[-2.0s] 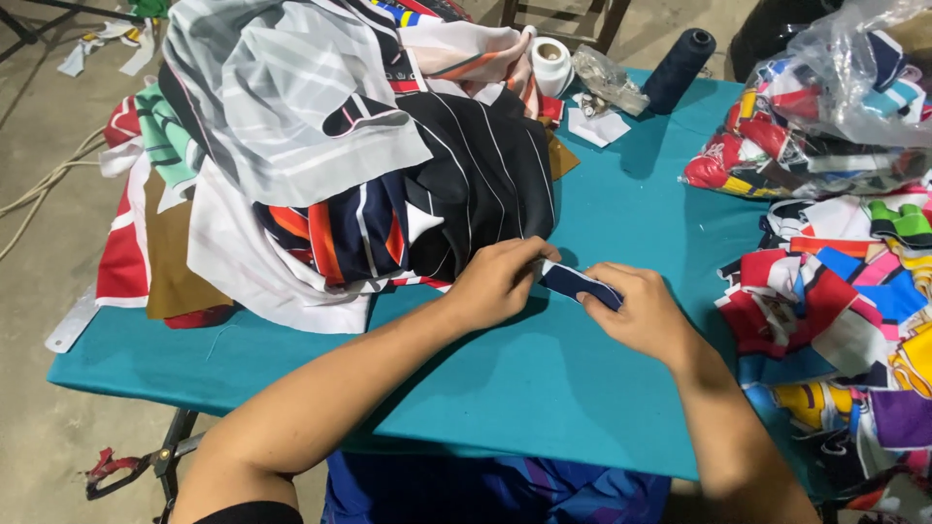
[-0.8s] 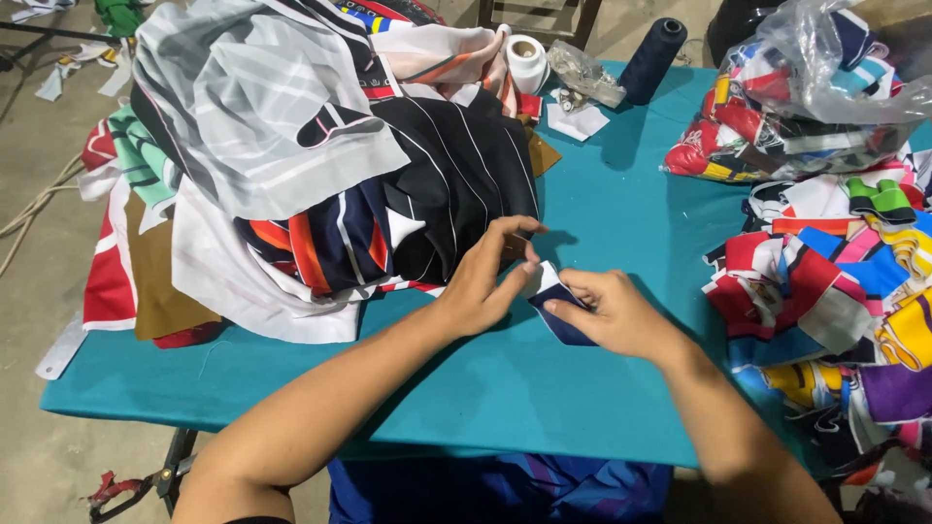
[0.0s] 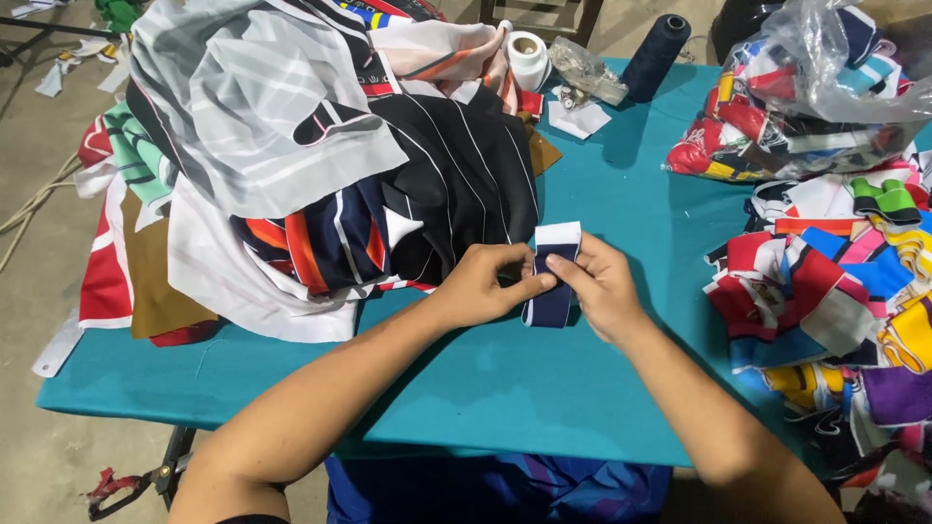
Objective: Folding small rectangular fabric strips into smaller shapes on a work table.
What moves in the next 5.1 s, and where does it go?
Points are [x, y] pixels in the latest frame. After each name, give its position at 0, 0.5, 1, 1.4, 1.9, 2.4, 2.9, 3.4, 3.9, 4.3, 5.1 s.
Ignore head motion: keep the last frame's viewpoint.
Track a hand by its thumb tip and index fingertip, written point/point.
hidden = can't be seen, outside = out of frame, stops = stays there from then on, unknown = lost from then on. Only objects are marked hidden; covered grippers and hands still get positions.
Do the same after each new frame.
navy and white fabric strip: [552, 277] [548, 282] [547, 295] [553, 278] [549, 275] [547, 277] [546, 278] [550, 275] [559, 278] [554, 281] [545, 278]
left hand: [552, 276]/[531, 282] [539, 282]/[543, 271] [531, 271]/[546, 255] [540, 276]/[552, 250] [537, 287]/[552, 242] [537, 284]/[552, 255] [535, 299]/[551, 244] [538, 294]/[542, 237] [531, 285]/[551, 281] [543, 288]/[552, 286] [537, 278]/[543, 278]
right hand: [550, 255]/[543, 240] [536, 261]/[537, 234] [555, 271]/[538, 262] [579, 272]/[546, 262] [567, 257]/[553, 219] [554, 263]/[545, 242] [558, 266]/[538, 240] [567, 254]/[549, 240] [578, 251]/[555, 250] [570, 256]/[545, 260] [564, 257]/[565, 257]

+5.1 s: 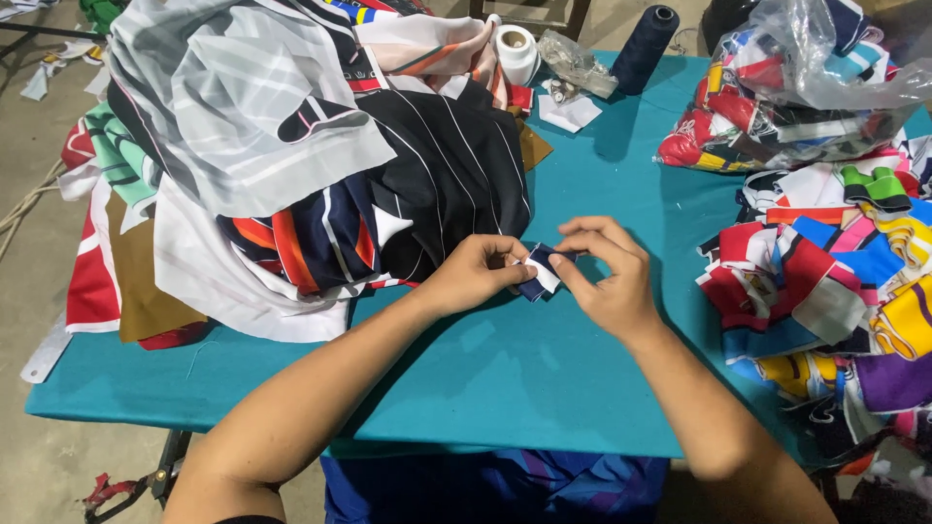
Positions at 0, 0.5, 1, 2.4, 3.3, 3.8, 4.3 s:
left hand: [531, 273]/[537, 273] [529, 270]/[533, 278] [529, 272]/[529, 280] [530, 261]/[534, 266] [527, 269]/[533, 266] [526, 270]/[531, 259] [522, 266]/[530, 251]
right hand: [557, 251]/[558, 251] [541, 272]/[540, 267] [555, 257]/[552, 259] [529, 282]/[527, 277] [541, 260]/[543, 251] [541, 277]/[536, 257] [552, 265]/[531, 264]

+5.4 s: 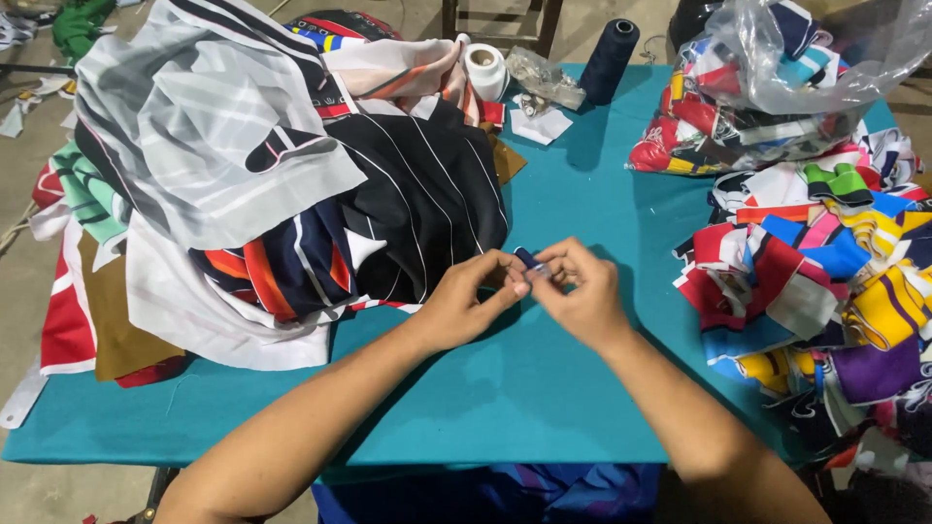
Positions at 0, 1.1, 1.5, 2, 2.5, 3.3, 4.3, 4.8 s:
navy and white fabric strip: [530, 263] [542, 276] [595, 292] [801, 174] hidden hidden hidden hidden
left hand: [528, 288]/[524, 272] [512, 283]/[517, 258] [514, 291]/[523, 277] [516, 291]/[523, 283] [516, 291]/[526, 286] [513, 297]/[524, 297] [712, 270]/[737, 230] [712, 270]/[707, 265]
right hand: [535, 272]/[540, 260] [535, 285]/[552, 274] [588, 297]/[604, 304] [827, 147]/[806, 196] [610, 314]/[611, 289] [733, 277]/[741, 228] [779, 282]/[775, 244] [754, 260]/[767, 276]

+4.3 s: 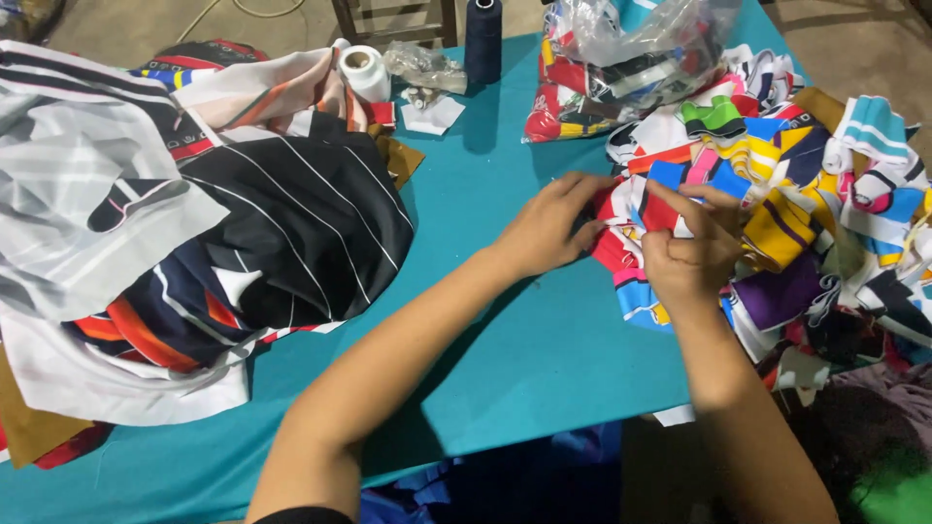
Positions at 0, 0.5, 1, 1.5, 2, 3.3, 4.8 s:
red and white fabric strip: [617, 226] [619, 232] [582, 248] [452, 278] [431, 287] [416, 281] [398, 289]
left hand: [601, 225]/[615, 181] [609, 224]/[605, 220] [560, 241]/[574, 237] [436, 266]/[434, 267] [406, 267]/[416, 266] [392, 264]/[392, 251] [352, 261]/[375, 280]
right hand: [667, 223]/[650, 188] [637, 207]/[649, 220] [629, 215]/[626, 217] [615, 223]/[614, 222] [494, 274]/[463, 229] [445, 270]/[438, 278] [419, 293]/[421, 288]

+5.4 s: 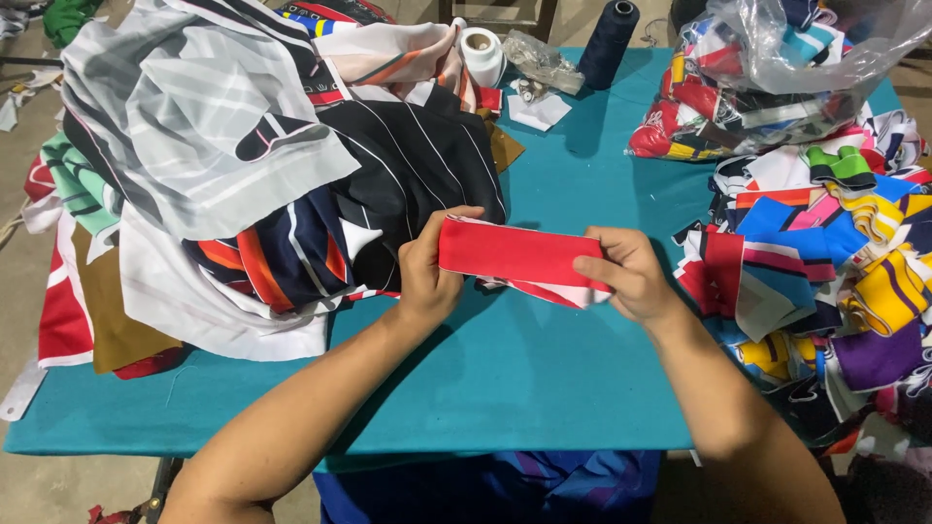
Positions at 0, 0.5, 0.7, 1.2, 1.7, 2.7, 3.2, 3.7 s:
red and white fabric strip: [521, 259] [549, 292] [552, 308] [553, 287] [533, 291] [542, 291] [542, 293] [544, 273]
left hand: [472, 237]/[477, 216] [500, 307]/[536, 227] [543, 306]/[553, 257] [530, 287]/[525, 260] [494, 268]/[501, 275] [518, 282]/[524, 277] [514, 281]/[517, 277] [494, 269]/[509, 254]
right hand: [570, 257]/[583, 272] [557, 278]/[555, 280] [541, 295]/[537, 301] [554, 284]/[551, 284] [542, 280]/[534, 283] [531, 289]/[535, 291] [538, 281]/[534, 282] [549, 256]/[541, 255]

